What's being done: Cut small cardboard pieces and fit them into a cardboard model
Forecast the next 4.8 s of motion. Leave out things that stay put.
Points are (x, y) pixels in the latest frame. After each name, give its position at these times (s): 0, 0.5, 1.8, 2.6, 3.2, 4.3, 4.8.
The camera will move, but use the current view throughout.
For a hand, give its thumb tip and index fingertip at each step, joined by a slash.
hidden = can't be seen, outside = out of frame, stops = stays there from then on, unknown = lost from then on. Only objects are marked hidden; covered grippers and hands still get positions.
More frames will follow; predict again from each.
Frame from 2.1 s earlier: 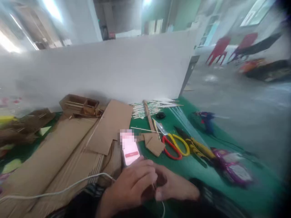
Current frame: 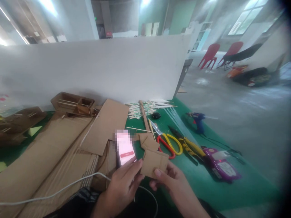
smartphone with lit screen: (125, 150) (125, 150) (125, 150) (125, 150) (125, 150) (124, 146) (67, 135)
white charging cable: (80, 180) (80, 180) (80, 180) (80, 180) (80, 180) (116, 176) (77, 174)
stack of small cardboard squares: (155, 165) (154, 164) (152, 160) (150, 159) (150, 160) (152, 150) (156, 149)
left hand: (140, 175)/(142, 162) (139, 175)/(142, 164) (137, 171)/(139, 160) (137, 171)/(137, 161) (136, 171)/(137, 161) (121, 147)/(120, 147) (59, 131)/(63, 135)
right hand: (154, 169)/(150, 159) (154, 168)/(150, 158) (150, 163)/(148, 155) (148, 163)/(147, 154) (149, 163)/(147, 155) (152, 153)/(150, 148) (157, 150)/(155, 145)

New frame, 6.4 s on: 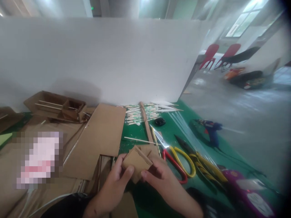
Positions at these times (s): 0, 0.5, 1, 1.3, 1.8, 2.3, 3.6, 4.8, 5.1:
stack of small cardboard squares: (137, 163) (140, 159) (140, 158) (140, 158) (139, 159) (138, 161) (129, 171) (132, 177) (133, 179)
left hand: (131, 164)/(132, 157) (139, 179)/(126, 149) (136, 176)/(127, 148) (137, 175)/(126, 147) (133, 166)/(129, 149) (134, 164)/(136, 157) (130, 171)/(132, 165) (135, 179)/(137, 167) (135, 182)/(135, 169)
right hand: (140, 170)/(137, 162) (145, 163)/(142, 157) (144, 164)/(141, 156) (144, 163)/(140, 153) (144, 163)/(141, 159) (144, 166)/(142, 161) (160, 171)/(148, 145) (147, 171)/(137, 165) (142, 176)/(140, 179)

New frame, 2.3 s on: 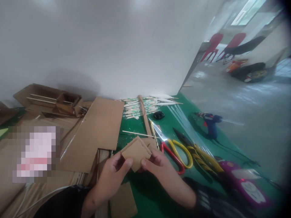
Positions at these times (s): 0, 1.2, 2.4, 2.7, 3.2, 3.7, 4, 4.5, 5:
stack of small cardboard squares: (136, 154) (127, 164) (130, 170) (131, 171) (131, 172) (130, 171) (129, 169) (130, 170) (131, 171)
yellow pencil: (153, 132) (153, 132) (153, 132) (153, 132) (153, 132) (153, 132) (153, 132) (153, 133) (202, 157)
left hand: (131, 157)/(134, 151) (128, 164)/(130, 158) (133, 171)/(135, 160) (133, 174)/(133, 162) (133, 175)/(134, 165) (131, 173)/(133, 167) (130, 168)/(135, 166) (131, 169)/(137, 166) (132, 172)/(137, 169)
right hand: (141, 159)/(139, 154) (157, 163)/(146, 138) (144, 164)/(135, 158) (139, 169)/(138, 171) (140, 171)/(139, 172) (146, 160)/(141, 164) (161, 140)/(158, 140) (157, 143)/(159, 148) (174, 138)/(173, 137)

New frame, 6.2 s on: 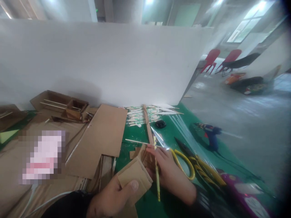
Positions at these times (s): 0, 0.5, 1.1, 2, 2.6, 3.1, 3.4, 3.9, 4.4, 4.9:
stack of small cardboard squares: (135, 180) (135, 179) (138, 186) (130, 176) (128, 174) (138, 192) (139, 195) (139, 195) (139, 195) (138, 192)
yellow pencil: (157, 168) (199, 175) (170, 181) (146, 209) (150, 180) (166, 180) (156, 186) (157, 187) stops
small cardboard square: (130, 213) hidden hidden (137, 206) (145, 189) (151, 142) stops
small cut cardboard pieces: (146, 157) (159, 139) stops
left hand: (136, 180)/(141, 170) (132, 184)/(134, 171) (135, 192)/(140, 177) (126, 170)/(125, 200) (125, 168)/(135, 189) (141, 194)/(146, 188) (141, 199)/(147, 182) (142, 196)/(149, 185) (142, 195)/(148, 182) (140, 190)/(145, 183)
right hand: (151, 167)/(146, 149) (175, 148)/(163, 156) (151, 182)/(143, 163) (135, 206)/(128, 186) (143, 185)/(138, 165) outside/(148, 159) outside/(138, 173) outside/(139, 175) outside/(138, 176) (147, 216)/(140, 172)

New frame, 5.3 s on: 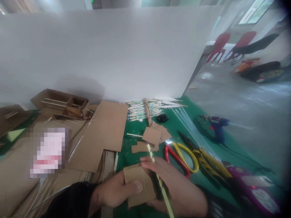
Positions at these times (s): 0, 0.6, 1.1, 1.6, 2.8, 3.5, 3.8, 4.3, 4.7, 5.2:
stack of small cardboard squares: (140, 185) (140, 183) (142, 169) (142, 173) (140, 170) stops
yellow pencil: (160, 180) (159, 181) (162, 177) (157, 182) (161, 183) (193, 180) (196, 178) (197, 176) (195, 177) (194, 177)
left hand: (142, 184)/(149, 176) (143, 182)/(148, 175) (136, 164)/(134, 161) (139, 190)/(141, 171) (136, 180)/(140, 176) stops
right hand: (150, 205)/(142, 166) (147, 207)/(140, 164) (147, 187)/(145, 156) (147, 190)/(143, 161) (157, 183)/(145, 163) (171, 158)/(158, 156) (158, 159)/(154, 174) (156, 156)/(161, 171) (154, 155)/(160, 171) (154, 156)/(160, 171)

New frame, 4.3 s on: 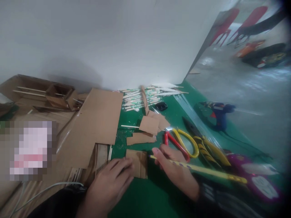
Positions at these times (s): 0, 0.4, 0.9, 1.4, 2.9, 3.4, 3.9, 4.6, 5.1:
yellow pencil: (198, 169) (196, 170) (195, 170) (194, 168) (180, 146) (165, 138) (169, 142) stops
left hand: (131, 174)/(135, 169) (130, 174)/(135, 169) (130, 174)/(135, 169) (131, 174)/(135, 169) (136, 179)/(137, 166) (139, 171)/(138, 169) (137, 178)/(141, 163) (133, 187)/(142, 167) (126, 182)/(145, 164)
right hand: (153, 148)/(158, 163) (151, 147)/(157, 163) (151, 148)/(157, 163) (150, 149)/(157, 164) (151, 139)/(152, 158) (144, 136)/(144, 147) (145, 137)/(145, 152) (146, 138)/(144, 149) (146, 138)/(146, 151)

